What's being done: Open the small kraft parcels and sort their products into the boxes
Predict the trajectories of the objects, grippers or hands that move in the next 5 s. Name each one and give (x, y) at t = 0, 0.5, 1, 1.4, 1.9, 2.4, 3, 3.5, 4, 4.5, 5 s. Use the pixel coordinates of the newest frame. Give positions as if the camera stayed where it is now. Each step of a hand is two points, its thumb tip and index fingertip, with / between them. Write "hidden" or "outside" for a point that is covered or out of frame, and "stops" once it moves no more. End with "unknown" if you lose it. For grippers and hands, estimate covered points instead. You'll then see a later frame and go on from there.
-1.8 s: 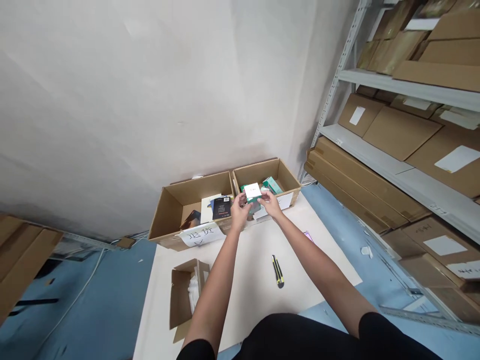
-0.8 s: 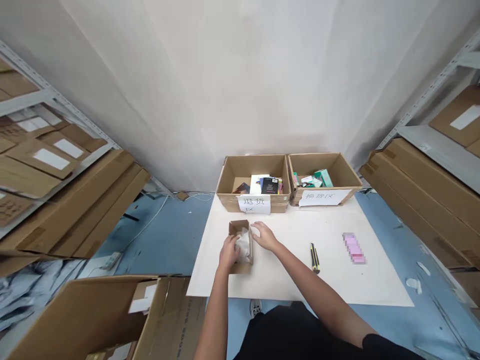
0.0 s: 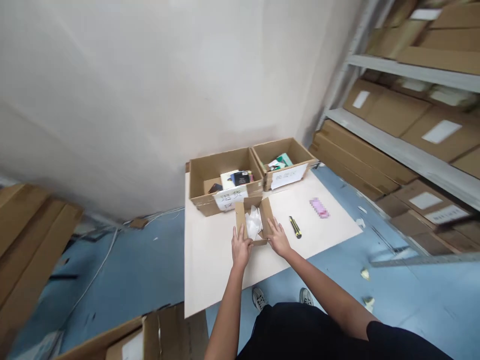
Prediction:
open kraft box with white padding: (253, 221) (390, 224) (367, 273) stops
left hand: (250, 246)/(253, 244) (358, 240)/(362, 241) (387, 245)/(395, 238) (328, 245)/(329, 233) outside/(204, 354) outside outside outside outside outside outside
right hand: (270, 240)/(266, 241) (381, 254)/(376, 251) (416, 263)/(416, 252) (352, 241)/(346, 230) (236, 327)/(224, 318) outside outside outside outside outside outside

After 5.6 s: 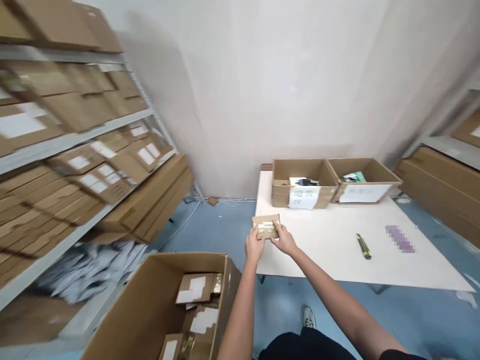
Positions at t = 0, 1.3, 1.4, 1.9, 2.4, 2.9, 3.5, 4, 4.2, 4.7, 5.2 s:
yellow and black utility knife: (363, 246) (363, 246) (363, 246) (357, 233) (351, 239) (325, 224) (339, 240) (365, 242) (350, 233) (355, 231) (350, 238)
small kraft parcel with shiny tape: (266, 227) (320, 212) (319, 209) (314, 213) (337, 226) (334, 224) (337, 225) (337, 226) (334, 225) (334, 230) hidden
left hand: (262, 238)/(257, 224) (316, 218)/(311, 209) (314, 221)/(310, 213) (311, 220)/(305, 207) (332, 237)/(324, 223) (338, 237)/(325, 224) (338, 235)/(327, 222) (337, 238)/(329, 224) (338, 239)/(326, 226) (339, 238)/(333, 228) unknown
right hand: (272, 238)/(272, 221) (325, 226)/(330, 210) (326, 230)/(327, 215) (356, 234)/(354, 225) (358, 240)/(357, 231) (331, 228)/(328, 215) (348, 248)/(342, 233) (363, 242)/(367, 235) (346, 233)/(354, 228) (360, 225)/(358, 228) (357, 233)/(360, 238)

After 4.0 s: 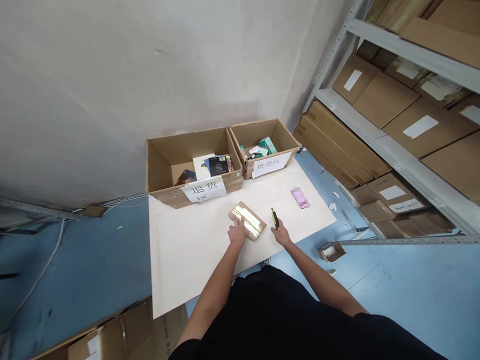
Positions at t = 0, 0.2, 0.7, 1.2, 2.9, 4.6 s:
yellow and black utility knife: (275, 219) (264, 213) (266, 212) (262, 221) (263, 209) (256, 216)
right hand: (271, 229)/(274, 217) (258, 222)/(265, 212) (268, 211)/(267, 213) (266, 220)/(269, 223) (264, 208)/(266, 212) (258, 211)/(257, 214)

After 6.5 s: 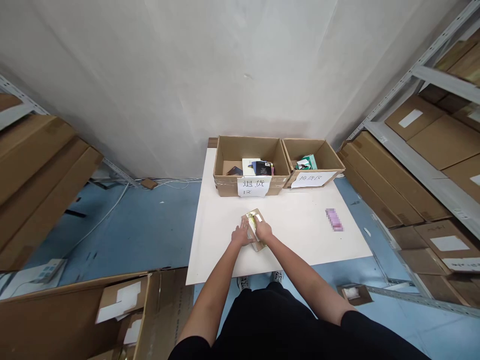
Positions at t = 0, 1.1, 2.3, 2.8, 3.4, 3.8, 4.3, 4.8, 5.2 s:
yellow and black utility knife: (255, 220) (286, 221) (298, 227) (295, 224) (296, 225) (293, 211) (301, 211) (301, 210) (307, 219)
small kraft parcel with shiny tape: (255, 229) (267, 226) (274, 223) (274, 223) (279, 225) (279, 224) (291, 225) (286, 226) (286, 225)
left hand: (255, 241)/(248, 221) (271, 239)/(261, 225) (277, 232)/(273, 221) (278, 232)/(274, 222) (283, 233)/(277, 224) (277, 234)/(270, 225) (287, 238)/(292, 225) (289, 237)/(286, 223) (289, 235)/(286, 225)
right hand: (251, 231)/(253, 216) (278, 228)/(288, 219) (302, 229)/(298, 222) (299, 227)/(295, 221) (295, 228)/(299, 220) (288, 220)/(295, 209) (297, 218)/(303, 208) (297, 221)/(302, 207) (310, 218)/(308, 214)

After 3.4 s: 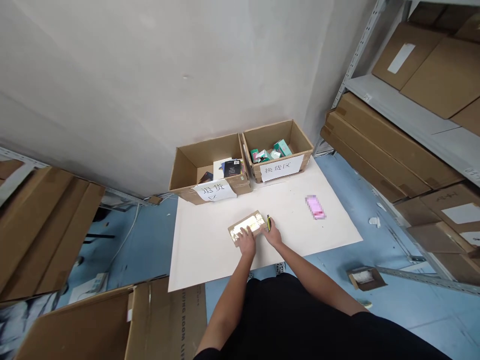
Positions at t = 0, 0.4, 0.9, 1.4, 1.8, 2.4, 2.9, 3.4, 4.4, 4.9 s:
yellow and black utility knife: (269, 223) (266, 208) (273, 207) (274, 205) (280, 214) (281, 225) stops
small kraft parcel with shiny tape: (247, 227) (247, 226) (260, 225) (257, 226) (257, 225) (257, 226) (246, 228) (247, 231) (244, 233) (242, 236)
left hand: (252, 234)/(247, 225) (244, 236)/(238, 228) (256, 239)/(261, 224) (260, 237)/(257, 223) (259, 235)/(258, 224) (259, 234)/(257, 224) (251, 234)/(246, 227) (243, 236)/(233, 226) (241, 230)/(238, 226) (227, 232)/(234, 235)
right hand: (263, 227)/(271, 217) (257, 219)/(267, 206) (265, 216)/(273, 204) (267, 219)/(274, 202) (280, 214)/(280, 209) (283, 228)/(280, 223) (288, 224)/(290, 223) unknown

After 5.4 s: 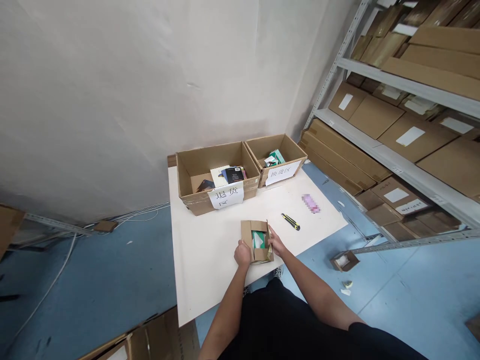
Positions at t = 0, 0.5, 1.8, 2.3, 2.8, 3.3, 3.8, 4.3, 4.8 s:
small kraft parcel with shiny tape: (257, 242) (251, 243) (251, 240) (252, 237) (253, 238) (251, 238) (253, 237) (250, 237) (226, 239)
green product box: (259, 240) (259, 240) (259, 240) (259, 240) (259, 240) (250, 240) (247, 237) (247, 238) (251, 214)
left hand: (242, 241)/(243, 242) (237, 245)/(235, 241) (257, 261)/(253, 261) (258, 257)/(254, 259) (258, 258)/(253, 259) (257, 259)/(255, 259) (257, 257)/(255, 259) (256, 255)/(253, 258) (232, 257)/(230, 260)
right hand: (268, 242)/(267, 225) (252, 240)/(258, 220) (256, 230)/(250, 217) (259, 252)/(249, 232) (257, 248)/(250, 233) (244, 236)/(244, 223) (247, 232)/(250, 227) (249, 229)/(246, 223) (258, 206)/(255, 195)

